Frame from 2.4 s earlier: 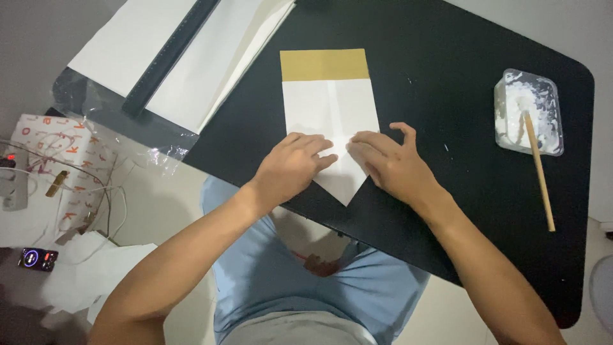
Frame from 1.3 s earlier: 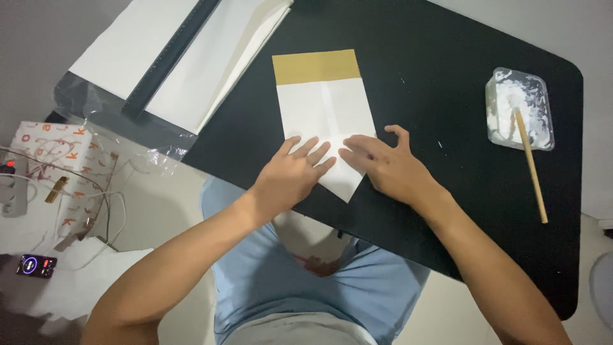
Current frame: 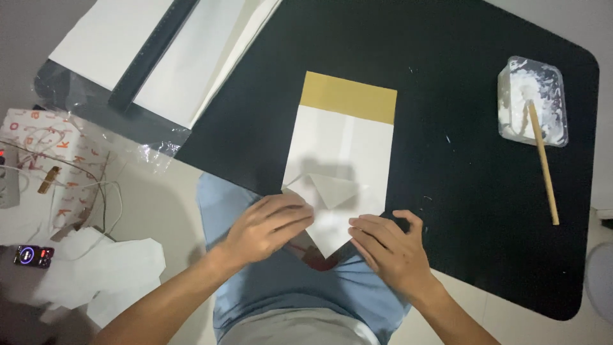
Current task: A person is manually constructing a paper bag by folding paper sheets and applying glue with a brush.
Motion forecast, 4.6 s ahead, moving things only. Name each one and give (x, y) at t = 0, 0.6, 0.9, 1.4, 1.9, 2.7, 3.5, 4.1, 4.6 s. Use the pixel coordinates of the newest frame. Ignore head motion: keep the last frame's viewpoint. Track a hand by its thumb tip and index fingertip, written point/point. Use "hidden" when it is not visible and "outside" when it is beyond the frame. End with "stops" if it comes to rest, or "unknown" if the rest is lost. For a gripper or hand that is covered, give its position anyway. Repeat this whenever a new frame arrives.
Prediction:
white paper bag: (339, 171) (337, 166) (340, 169) (340, 165) (344, 168) (348, 176) (331, 146) (325, 137) (329, 132)
yellow cardboard template: (349, 97) (338, 92) (345, 98) (345, 95) (352, 97) (367, 110) (324, 79) (313, 72) (321, 66)
left hand: (303, 219)/(309, 218) (319, 224)/(318, 222) (317, 226)/(314, 226) (319, 213)/(324, 213) (337, 226)/(336, 205) (320, 226)/(317, 223) (318, 191)/(331, 179) (323, 182)/(329, 169) (316, 188)/(315, 187)
right hand: (352, 242)/(350, 229) (356, 223)/(357, 219) (351, 230)/(354, 231) (362, 228)/(349, 222) (355, 229)/(355, 215) (350, 246)/(349, 236) (355, 212)/(351, 199) (333, 230)/(348, 190) (590, 214)/outside

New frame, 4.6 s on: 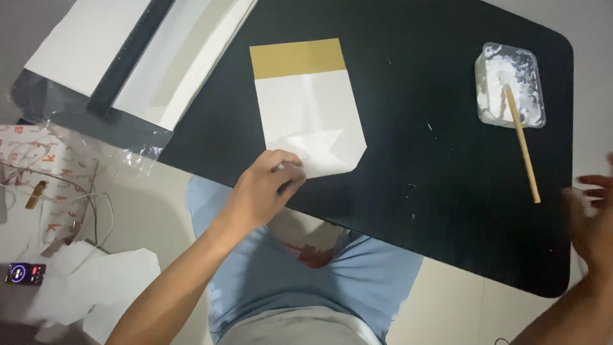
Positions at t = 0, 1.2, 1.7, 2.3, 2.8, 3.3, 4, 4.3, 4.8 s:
white paper bag: (309, 124) (316, 116) (317, 106) (315, 94) stops
yellow cardboard template: (297, 58) (304, 46) (298, 38) (285, 35) stops
wooden glue brush: (521, 138) hidden hidden (492, 126) (470, 131) (471, 134) (475, 140) (474, 152) (456, 150)
left hand: (300, 180)/(300, 179) (309, 181)/(312, 180) (319, 179)/(322, 170) (332, 170)/(340, 153) (333, 168)/(340, 150) (332, 169)/(337, 154) (329, 165)/(333, 156) (323, 159)/(326, 150) (317, 161)/(323, 150)

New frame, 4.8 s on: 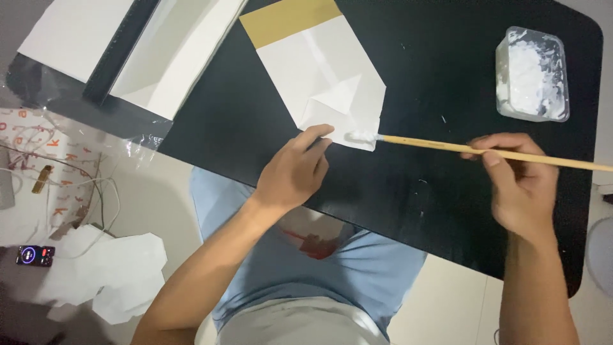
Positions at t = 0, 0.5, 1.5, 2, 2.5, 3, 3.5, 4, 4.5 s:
wooden glue brush: (479, 150) (475, 151) (477, 158) (473, 160) (481, 168) (471, 163) (492, 174) (477, 166) (510, 154)
right hand: (485, 150)/(479, 145) (464, 150)/(454, 146) (461, 153)/(455, 153) (451, 158)/(444, 152) (461, 165)/(455, 158) (450, 162)/(445, 156) (471, 170)/(467, 168) (447, 162)/(442, 161) (499, 152)/(495, 143)

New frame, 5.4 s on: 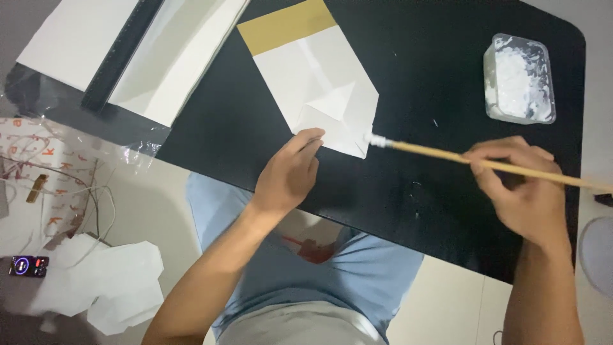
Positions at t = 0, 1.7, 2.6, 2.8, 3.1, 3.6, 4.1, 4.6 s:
white paper bag: (317, 91) (317, 136) (319, 138) (318, 135) (320, 137) (317, 148) (317, 172) (325, 163)
yellow cardboard template: (286, 26) (313, 66) (312, 68) (311, 67) (312, 69) (304, 76) (304, 99) (304, 92)
wooden glue brush: (493, 165) (525, 140) stops
left hand: (313, 154)/(321, 136) (321, 180)/(316, 161) (310, 174)/(314, 148) (315, 175)/(315, 133) (314, 176)/(316, 155) (316, 218)/(318, 197) (311, 235)/(312, 231) (322, 218)/(324, 221)
right hand: (472, 160)/(464, 158) (567, 179)/(574, 170) (330, 200)/(336, 173) (329, 175)/(332, 142) (333, 173)/(330, 158) (323, 234)/(329, 186) (340, 227)/(334, 223) (356, 209)/(371, 197)

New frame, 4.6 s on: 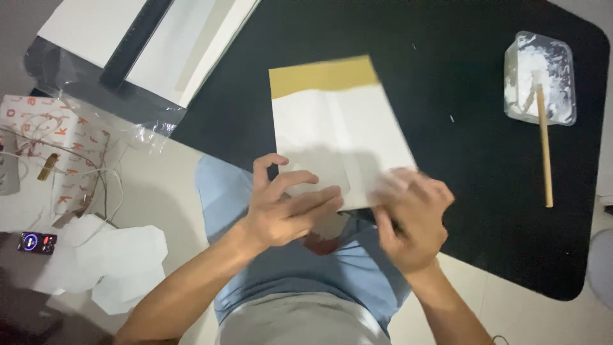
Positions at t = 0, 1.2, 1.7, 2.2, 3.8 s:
white paper bag: (340, 149) (321, 140) (311, 151) (365, 165) (482, 5)
yellow cardboard template: (323, 75) (262, 56) (261, 50) (237, 68) (345, 107)
left hand: (335, 203)/(336, 207) (247, 45)/(221, 69) (231, 5)/(173, 69) outside/(93, 1) (277, 92)/(289, 88)
right hand: (369, 197)/(385, 185) (363, 211)/(360, 201) (351, 222)/(346, 218) (423, 222)/(424, 211) (602, 29)/(582, 14)

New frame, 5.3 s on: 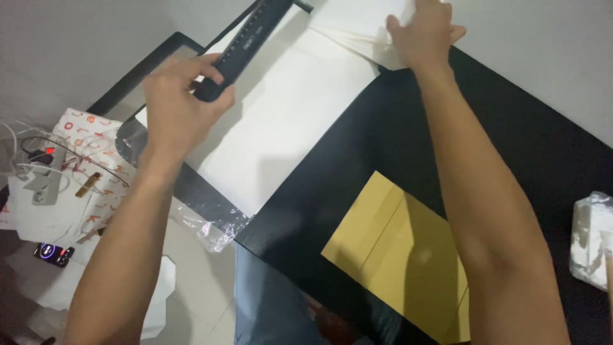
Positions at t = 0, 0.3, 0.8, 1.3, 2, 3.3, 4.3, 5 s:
white paper bag: (362, 19) (358, 22) (379, 25) (379, 25) outside (383, 7) stops
black ruler: (251, 38) (262, 42) (257, 48) (228, 51) (222, 34) (252, 50) (252, 52) (267, 55)
flat white paper sheet: (268, 110) (268, 110) (268, 110) (268, 110) (268, 110) (261, 110) (254, 109) (262, 115)
left hand: (228, 89)/(222, 82) (237, 92)/(230, 86) (230, 101)/(224, 94) (201, 108)/(194, 103) (193, 106)/(181, 101) (208, 115)/(201, 114) (212, 117)/(201, 115) (225, 120)/(213, 115)
right hand: (392, 17)/(405, 6) (376, 22)/outside (331, 123)/(314, 108) (328, 102)/(307, 76) (366, 18)/(354, 25) (334, 132)/(317, 103) (325, 116)/(331, 112) (329, 134)/(338, 133)

